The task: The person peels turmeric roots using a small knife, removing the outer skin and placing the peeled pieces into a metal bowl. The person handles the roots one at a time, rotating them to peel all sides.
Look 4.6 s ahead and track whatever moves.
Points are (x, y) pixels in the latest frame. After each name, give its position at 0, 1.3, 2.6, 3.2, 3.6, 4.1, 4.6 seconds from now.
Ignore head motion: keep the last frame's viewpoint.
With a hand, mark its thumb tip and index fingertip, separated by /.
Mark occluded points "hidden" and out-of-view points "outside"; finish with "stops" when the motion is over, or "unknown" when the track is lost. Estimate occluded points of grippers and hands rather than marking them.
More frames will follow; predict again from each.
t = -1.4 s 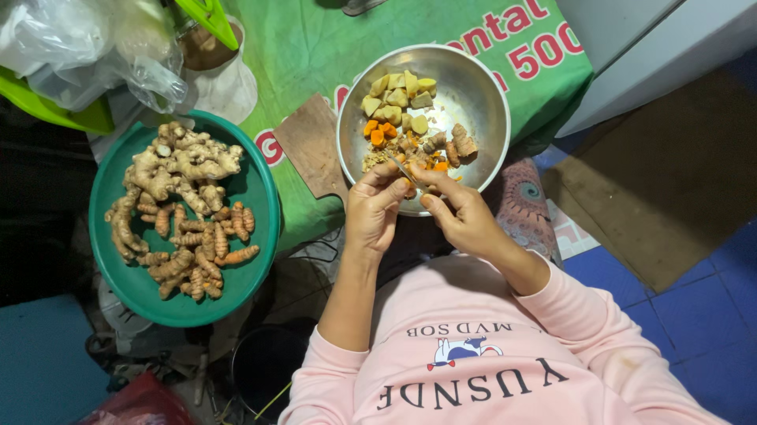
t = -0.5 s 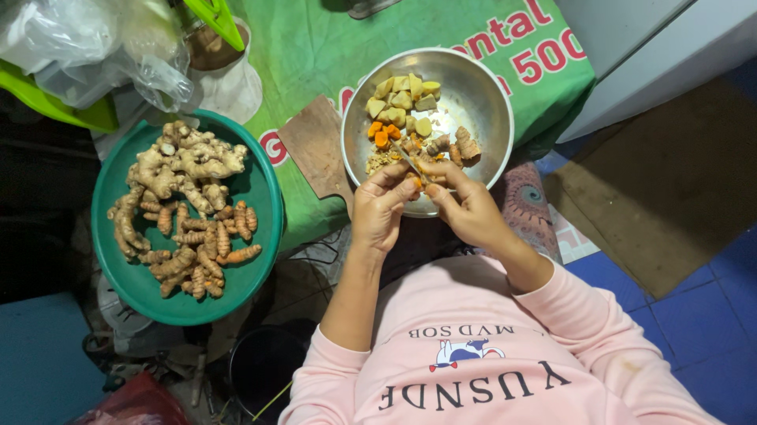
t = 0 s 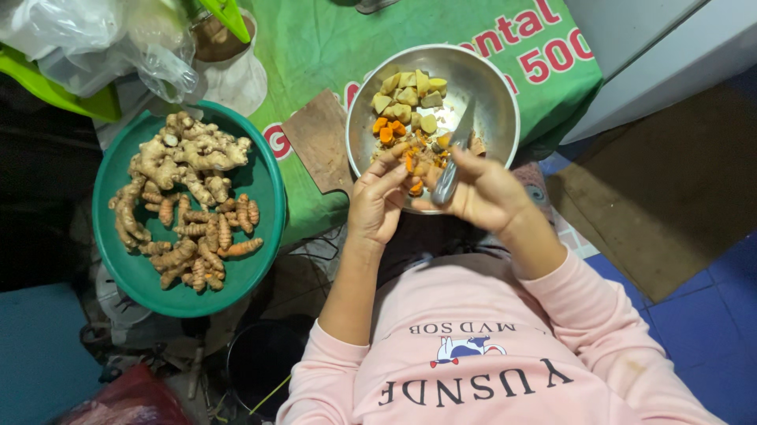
small paring knife: (455, 153) (427, 169) (419, 178) (422, 174) (422, 171) (422, 172) (427, 166)
small turmeric root piece: (409, 163) (414, 165) (400, 167) (407, 172) (411, 173) (414, 176) (424, 180)
left hand: (400, 169)/(403, 148) (411, 174)/(409, 154) (396, 172)/(398, 153) (403, 170)/(405, 152) (408, 173)/(409, 154) (404, 173)/(409, 156) (419, 179)/(423, 162)
right hand: (462, 151)/(438, 153) (435, 182)/(425, 154) (427, 196)/(417, 159) (427, 188)/(422, 158) (430, 191)/(424, 154) (433, 192)/(424, 154) (434, 181)/(431, 159)

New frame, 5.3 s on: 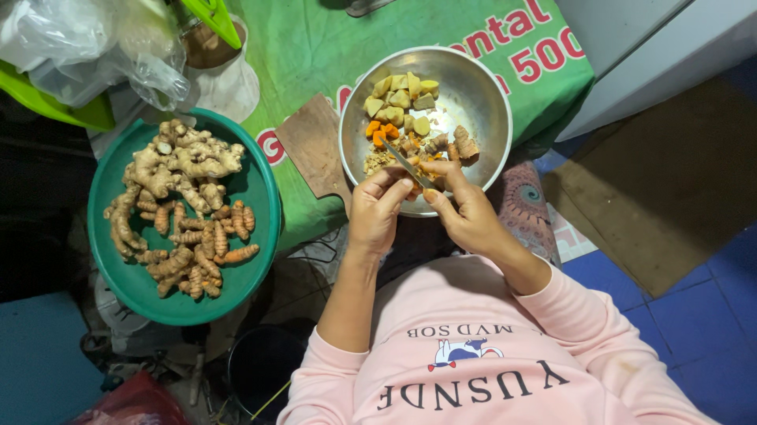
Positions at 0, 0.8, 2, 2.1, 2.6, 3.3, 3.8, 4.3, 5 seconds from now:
small paring knife: (420, 177) (423, 169) (435, 159) (435, 160) (422, 174) (415, 185) (417, 185) (420, 177) (421, 176)
small turmeric root piece: (416, 185) (413, 180) (409, 170) (409, 171) (410, 177) (400, 173) (405, 174) (418, 185) (420, 185)
left hand: (408, 181)/(414, 165) (417, 182)/(417, 165) (404, 179)/(410, 157) (404, 179)/(409, 157) (400, 176)/(401, 156) (398, 182)/(397, 160) (399, 181)/(401, 162) (407, 183)/(408, 166) (411, 184)/(412, 166)
right hand: (427, 193)/(423, 166) (430, 176)/(430, 172) (447, 172)/(444, 162) (447, 172)/(436, 158) (431, 193)/(421, 164) (423, 203)/(415, 172) (429, 205)/(420, 166) (426, 191)/(420, 165) (427, 190)/(424, 168)

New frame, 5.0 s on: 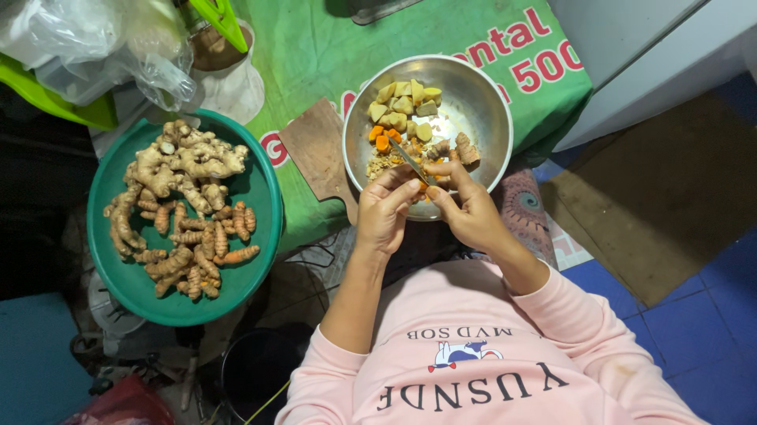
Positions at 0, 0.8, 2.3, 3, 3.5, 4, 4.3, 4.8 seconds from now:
small paring knife: (423, 176) (442, 167) (440, 176) (446, 176) (440, 176) (422, 192) stops
small turmeric root piece: (422, 185) (416, 175) (424, 181) (411, 170) (410, 167) (412, 171) stops
right hand: (430, 190)/(427, 169) (455, 175)/(447, 183) (455, 178)/(446, 179) (457, 173)/(445, 192) (447, 183)/(435, 164) (432, 210)/(423, 170) (430, 211)/(420, 174) (432, 206)/(426, 177)

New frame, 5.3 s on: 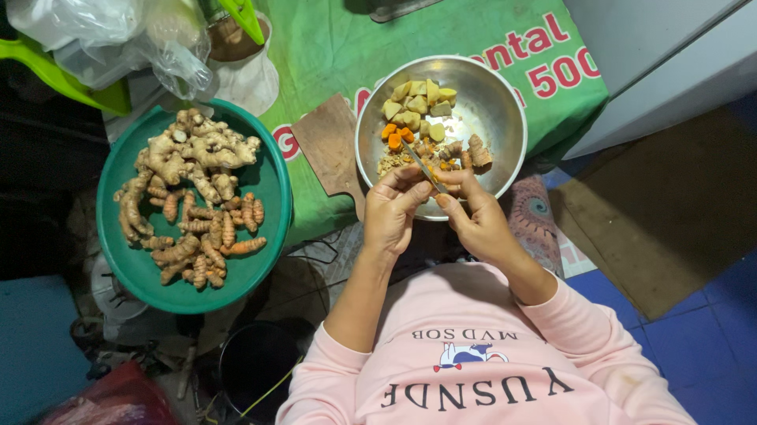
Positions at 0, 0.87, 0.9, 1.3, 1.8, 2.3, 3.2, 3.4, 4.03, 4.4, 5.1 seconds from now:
small paring knife: (434, 181) (457, 178) (457, 178) (453, 173) (433, 188) (434, 186) (438, 192) (435, 189) (457, 174) (456, 171) (431, 192)
small turmeric root piece: (428, 181) (425, 173) (425, 172) (421, 176) (418, 167) (420, 173) (421, 175) (425, 177) (424, 175) (422, 172) (417, 168)
right hand: (438, 197)/(435, 175) (470, 176)/(448, 167) (470, 175)/(448, 166) (462, 179)/(444, 171) (442, 207)/(434, 167) (440, 202)/(435, 175) (446, 209)/(435, 173) (442, 203)/(436, 175) (470, 175)/(453, 165) (466, 177)/(455, 176) (436, 211)/(430, 167)

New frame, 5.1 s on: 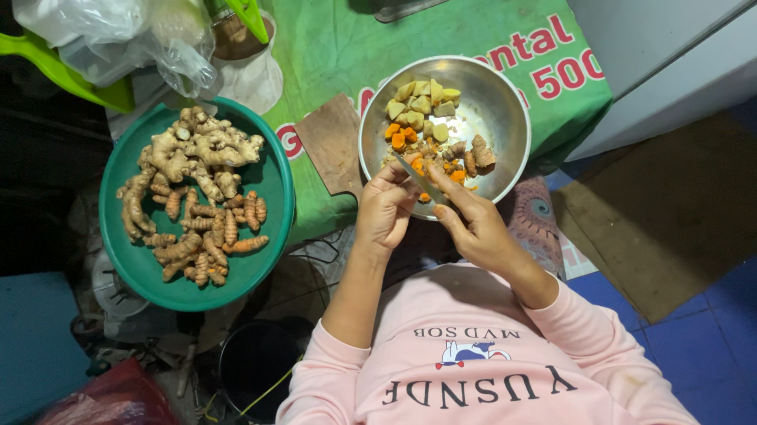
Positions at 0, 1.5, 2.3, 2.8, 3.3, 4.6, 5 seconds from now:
small paring knife: (433, 191) (436, 186) (438, 189) (456, 181) (455, 171) (437, 181) (440, 183)
left hand: (414, 189)/(414, 160) (424, 186)/(425, 165) (425, 189)/(428, 167) (421, 183)/(428, 159) (417, 181)/(420, 160) (427, 188)/(425, 166) (430, 190)/(429, 166)
right hand: (437, 209)/(432, 166) (440, 201)/(433, 177) (443, 206)/(434, 174) (472, 180)/(454, 160) (462, 175)/(444, 180) (440, 197)/(440, 167) (443, 198)/(440, 166)

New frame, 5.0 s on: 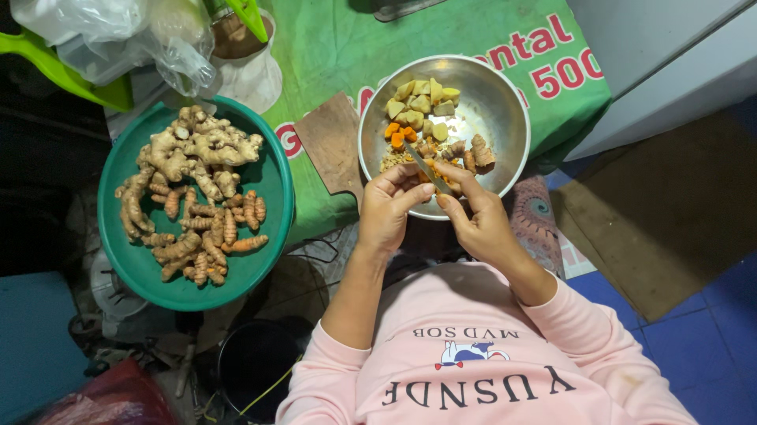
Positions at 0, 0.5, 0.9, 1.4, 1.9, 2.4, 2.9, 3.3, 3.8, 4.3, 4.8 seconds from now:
small paring knife: (439, 183) (459, 163) (452, 167) (433, 192) (435, 189) (432, 184) (448, 180) (451, 172) (433, 189) stops
left hand: (428, 190)/(427, 166) (416, 177)/(421, 158) (416, 180)/(419, 159) (412, 184)/(405, 161) (413, 180)/(410, 169) (417, 178)/(414, 168) (420, 182)/(423, 167) (418, 182)/(420, 157) (417, 185)/(418, 156) (418, 185)/(417, 158) (424, 183)/(421, 160)
right hand: (441, 198)/(438, 166) (468, 172)/(452, 168) (459, 180)/(448, 158) (438, 211)/(439, 166) (440, 207)/(438, 168) (435, 200)/(438, 175) (462, 183)/(455, 184) (459, 182)/(444, 163) (438, 207)/(432, 171) stops

